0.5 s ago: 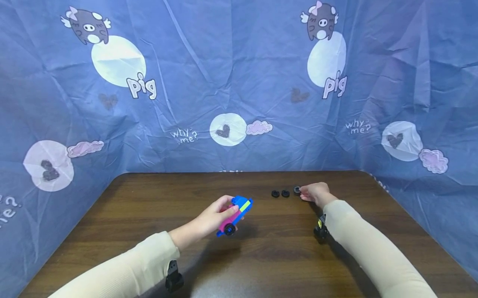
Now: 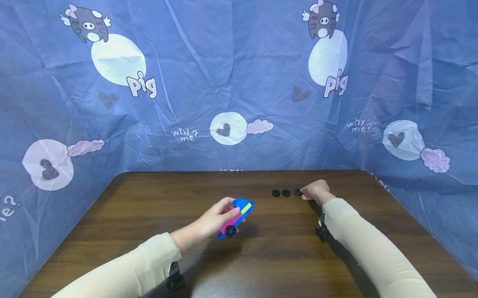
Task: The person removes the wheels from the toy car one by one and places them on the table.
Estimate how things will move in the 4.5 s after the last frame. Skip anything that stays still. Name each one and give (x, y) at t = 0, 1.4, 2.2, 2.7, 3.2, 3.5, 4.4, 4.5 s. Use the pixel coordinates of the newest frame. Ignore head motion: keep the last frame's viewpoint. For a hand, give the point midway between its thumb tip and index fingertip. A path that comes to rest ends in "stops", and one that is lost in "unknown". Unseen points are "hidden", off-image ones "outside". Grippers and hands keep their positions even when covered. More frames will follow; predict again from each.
blue and pink toy car: (236, 217) (240, 215) (242, 211) (242, 206) (240, 200) (239, 198) (241, 201) (242, 201)
black toy wheel: (231, 231) (240, 229) (239, 224) (241, 220) stops
left hand: (238, 204) (240, 206) (240, 202) (242, 199) (239, 194) (239, 193) (242, 199) (242, 198)
right hand: (297, 189) (296, 191) (281, 189) (268, 194) (250, 204) (243, 208) (239, 215) (239, 215)

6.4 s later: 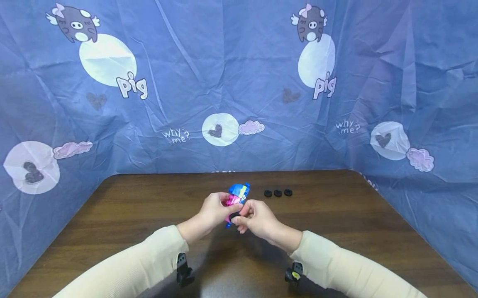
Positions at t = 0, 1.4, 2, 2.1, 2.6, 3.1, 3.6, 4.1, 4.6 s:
blue and pink toy car: (236, 202) (230, 199) (230, 201) (230, 203) (228, 206) (229, 210) stops
black toy wheel: (234, 217) (264, 201) (280, 190) (282, 190) (291, 186) (299, 190) stops
right hand: (235, 214) (261, 197) (278, 188) (279, 187) (288, 183) (296, 187) (299, 190) (297, 184) (283, 187)

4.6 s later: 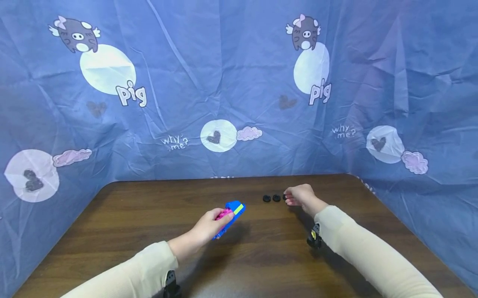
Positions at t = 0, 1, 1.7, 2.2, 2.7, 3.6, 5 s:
blue and pink toy car: (229, 217) (228, 223) (229, 218) (231, 215) (233, 205) (229, 190) (228, 196)
left hand: (230, 211) (228, 220) (229, 218) (230, 213) (224, 201) (220, 187) (219, 195)
right hand: (281, 191) (234, 203) (235, 205) (242, 205) (244, 197) (239, 186) (237, 193)

